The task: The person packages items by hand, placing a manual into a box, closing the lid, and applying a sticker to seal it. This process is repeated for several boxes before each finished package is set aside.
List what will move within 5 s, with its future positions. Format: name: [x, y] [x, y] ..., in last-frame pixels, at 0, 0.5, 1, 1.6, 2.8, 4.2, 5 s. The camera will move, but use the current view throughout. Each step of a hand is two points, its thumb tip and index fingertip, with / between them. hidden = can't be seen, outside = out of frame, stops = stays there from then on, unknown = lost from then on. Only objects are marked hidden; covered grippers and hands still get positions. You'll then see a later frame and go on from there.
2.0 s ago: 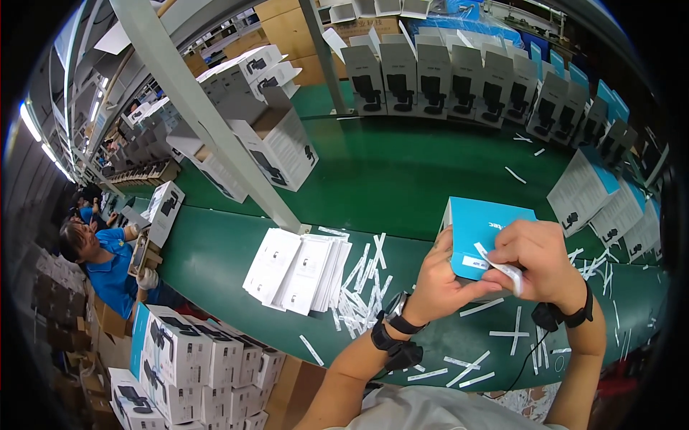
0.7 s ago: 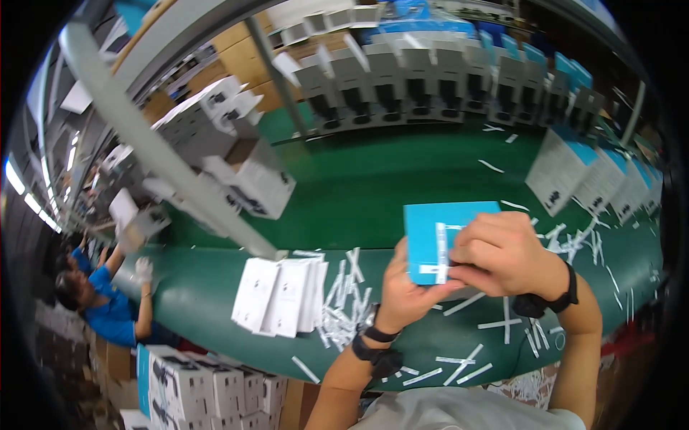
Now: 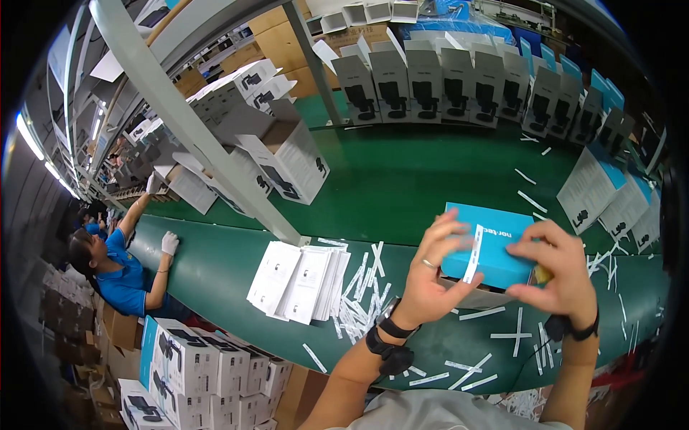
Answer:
white carton with turquoise lid: [490, 249] [492, 256] [486, 246] [487, 249] [491, 248] [478, 251] [466, 242]
small yellow hand tool: [541, 275] hidden hidden hidden [529, 268] [510, 264] [513, 290]
white adhesive backing strip: [474, 254] [478, 273] [463, 273] hidden hidden hidden hidden
left hand: [476, 272]/[465, 243] [472, 296]/[474, 283] [457, 291]/[465, 280] [384, 208]/[394, 186] [454, 283]/[489, 234] [457, 220]/[486, 195] [377, 167]/[368, 141]
right hand: [516, 296]/[523, 247] [514, 304]/[523, 273] [503, 296]/[511, 282] [501, 294]/[513, 274] [499, 284]/[524, 216] [485, 266]/[507, 214] [482, 290]/[498, 269]

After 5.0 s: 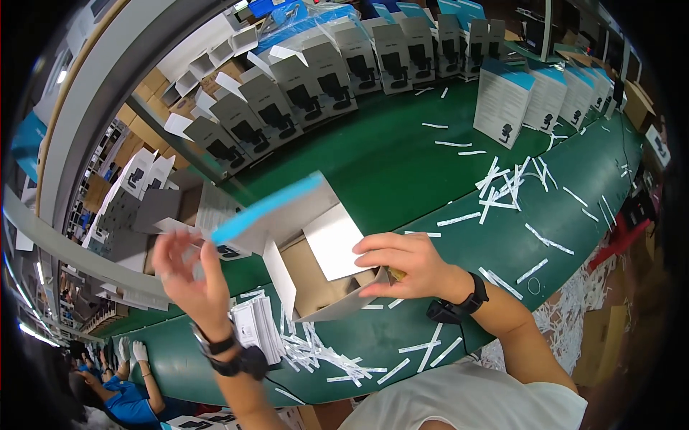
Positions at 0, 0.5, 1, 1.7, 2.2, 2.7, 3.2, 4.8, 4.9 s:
white carton with turquoise lid: [321, 258] [306, 252] [298, 280] [298, 272] [303, 266] [303, 262] [311, 272] [385, 134] [385, 134]
white carton with turquoise lid: [210, 217] [210, 217] [210, 217] [210, 217] [210, 217] [210, 217] [210, 217] [333, 251] [302, 268]
small yellow hand tool: [396, 273] [401, 258] [395, 252] [417, 271] [409, 274] [402, 276] [396, 278] hidden hidden
left hand: [209, 244]/[190, 230] [349, 305]/[340, 267] [321, 313]/[315, 286] [313, 321]/[299, 307] [322, 317]/[303, 302] [335, 307]/[327, 290] [331, 308]/[319, 290] [285, 308]/[294, 300] [261, 302]/[259, 290]
right hand: [365, 289]/[364, 265] [377, 260]/[366, 254] [365, 274]/[352, 249] [385, 277]/[381, 266] [380, 296]/[371, 280] [367, 300]/[360, 286] [375, 284]/[359, 274] [401, 276]/[388, 197] [411, 288]/[402, 205]

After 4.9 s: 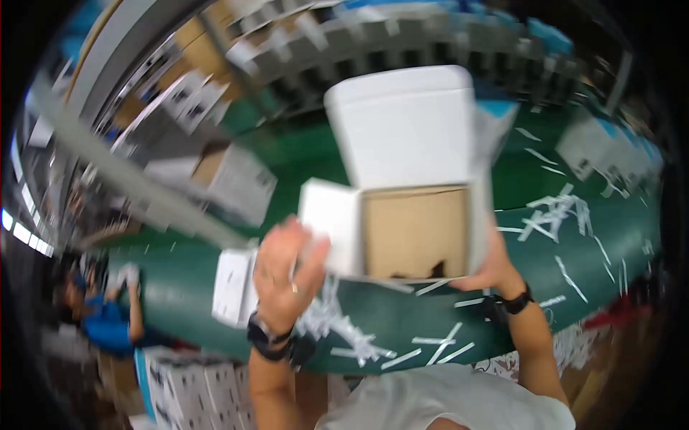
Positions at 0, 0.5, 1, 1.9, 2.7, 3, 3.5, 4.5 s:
white carton with turquoise lid: [415, 228] [401, 257] [403, 254] hidden [399, 220] [389, 247] [391, 270] [403, 259]
white folded manual: hidden [274, 272] [236, 301] hidden hidden hidden hidden hidden
small yellow hand tool: hidden hidden hidden [482, 217] hidden hidden hidden [515, 206]
white adhesive backing strip: hidden hidden hidden hidden hidden hidden [409, 225] [405, 274]
left hand: [306, 253]/[312, 239] [284, 279]/[277, 275] [229, 320]/[184, 317] unknown
right hand: [454, 282]/[470, 198] [472, 255]/[476, 223] [485, 262]/[478, 253] [470, 218]/[476, 213] [360, 239]/[372, 228] [406, 186]/[407, 154] [429, 200]/[401, 204] [476, 239]/[471, 190]

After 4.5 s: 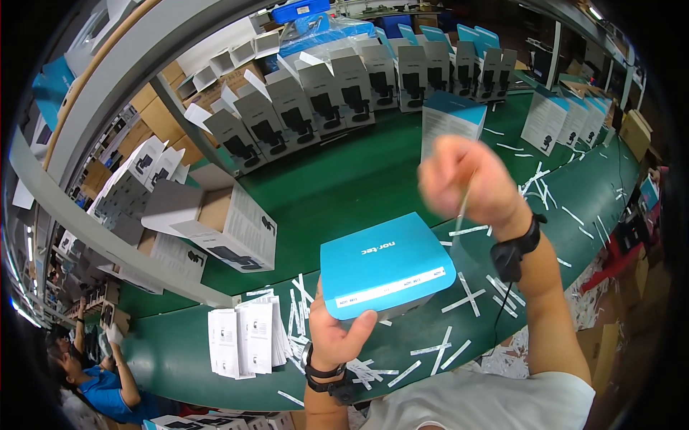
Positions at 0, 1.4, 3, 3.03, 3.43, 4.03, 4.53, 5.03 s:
white carton with turquoise lid: [385, 267] [400, 257] [439, 258] [438, 245] [426, 152] [427, 146] stops
white carton with turquoise lid: [228, 226] [228, 226] [228, 226] [228, 226] [267, 210] [349, 259] [358, 276] [350, 274]
white folded manual: hidden hidden hidden hidden hidden [244, 339] [251, 328] [248, 306]
small yellow hand tool: [465, 193] [485, 198] hidden hidden hidden hidden hidden [467, 271]
white adhesive backing strip: [390, 287] [461, 105] hidden hidden hidden hidden hidden hidden
left hand: [372, 315]/[372, 297] [372, 313]/[362, 310] [306, 279]/[291, 245] [285, 256]/[273, 229] [262, 214]/[254, 194] [314, 314]/[312, 305] [257, 336]/[250, 334] [254, 317]/[208, 343]
right hand: [440, 229]/[426, 193] [458, 210]/[461, 162] [400, 276]/[403, 220] [397, 257]/[403, 203] [419, 154]/[439, 126] [401, 288]/[391, 209] [422, 320]/[410, 244] [446, 280]/[438, 262]

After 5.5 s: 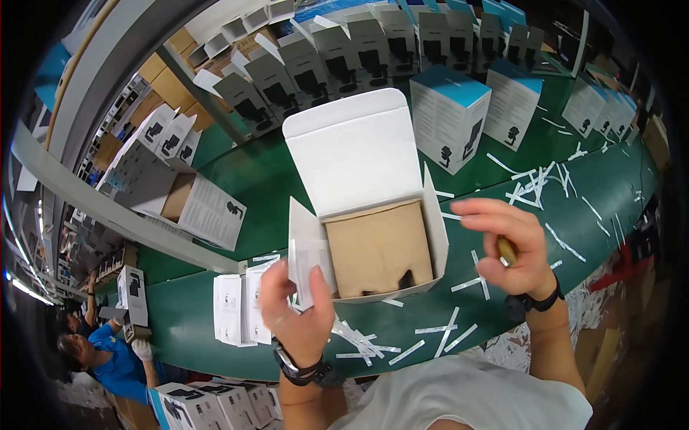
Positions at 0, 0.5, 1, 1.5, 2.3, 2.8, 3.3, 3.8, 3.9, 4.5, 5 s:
white carton with turquoise lid: [371, 247] [374, 248] [392, 242] [367, 244] [373, 249] [376, 261] [351, 256] [363, 232] [369, 265] [370, 257] [368, 251]
white folded manual: [309, 269] [328, 261] hidden hidden hidden hidden hidden hidden hidden hidden hidden
small yellow hand tool: [506, 250] [481, 245] [452, 238] [422, 232] hidden hidden hidden hidden hidden [419, 269] [429, 257]
white adhesive backing strip: hidden hidden hidden hidden hidden [367, 281] [349, 292] [400, 232] [409, 220] [454, 159] [454, 159]
left hand: [310, 277]/[293, 276] [345, 287]/[314, 253] [412, 298]/[402, 267] [420, 295]/[415, 268] [404, 298]/[404, 270] [385, 318]/[378, 271] [371, 305]/[360, 276] [317, 287]/[317, 268] [287, 270]/[279, 254] [309, 289]/[287, 283] [365, 312]/[349, 311]
right hand: [476, 263]/[465, 223] [429, 318]/[401, 256] [437, 217]/[451, 209] [388, 244]/[409, 226] [434, 178]/[446, 137] [395, 185]/[383, 218] [360, 281]/[371, 267] [334, 326]/[342, 297] [371, 305]/[372, 267] [396, 285]/[392, 258] [407, 295]/[410, 279]

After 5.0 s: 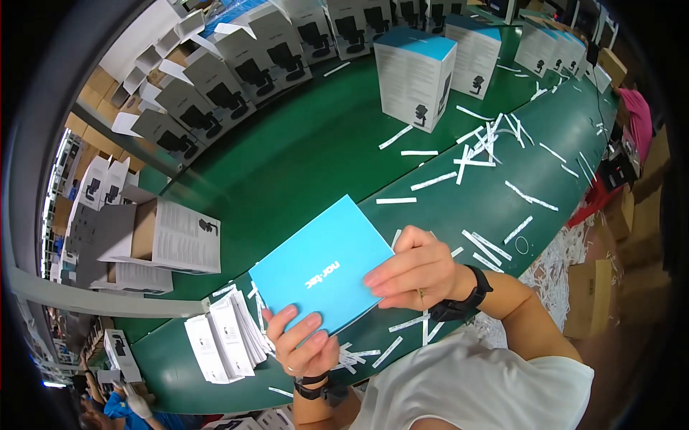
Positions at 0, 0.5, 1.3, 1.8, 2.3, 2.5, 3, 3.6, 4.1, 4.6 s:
white carton with turquoise lid: [323, 269] [325, 262] [377, 116] [378, 108] stops
white carton with turquoise lid: [175, 235] [175, 235] [203, 220] [294, 240] [327, 243] [307, 260] [298, 265] stops
white folded manual: [231, 335] [231, 335] [231, 335] [231, 335] [231, 335] [230, 328] [178, 402] [166, 336] [181, 351] [194, 340]
small yellow hand tool: [392, 259] [400, 244] hidden hidden hidden [401, 243] [420, 181] [412, 211] [420, 233] [429, 314]
left hand: [341, 328]/[324, 332] [326, 314]/[288, 262] [188, 237]/[151, 247] [282, 276]/[236, 234] [272, 299]/[238, 276] [247, 328]/[228, 322] [162, 404]/[128, 422] [195, 336]/[161, 339] [202, 356]/[197, 358] [231, 343]/[209, 327]
right hand: [379, 303]/[377, 287] [382, 296]/[352, 227] [387, 109]/[403, 77] [346, 221]/[341, 173] [385, 231]/[376, 195] [385, 251]/[368, 204] [402, 177]/[392, 173] [384, 223]/[380, 218] [393, 242]/[388, 239] [396, 327]/[377, 322]

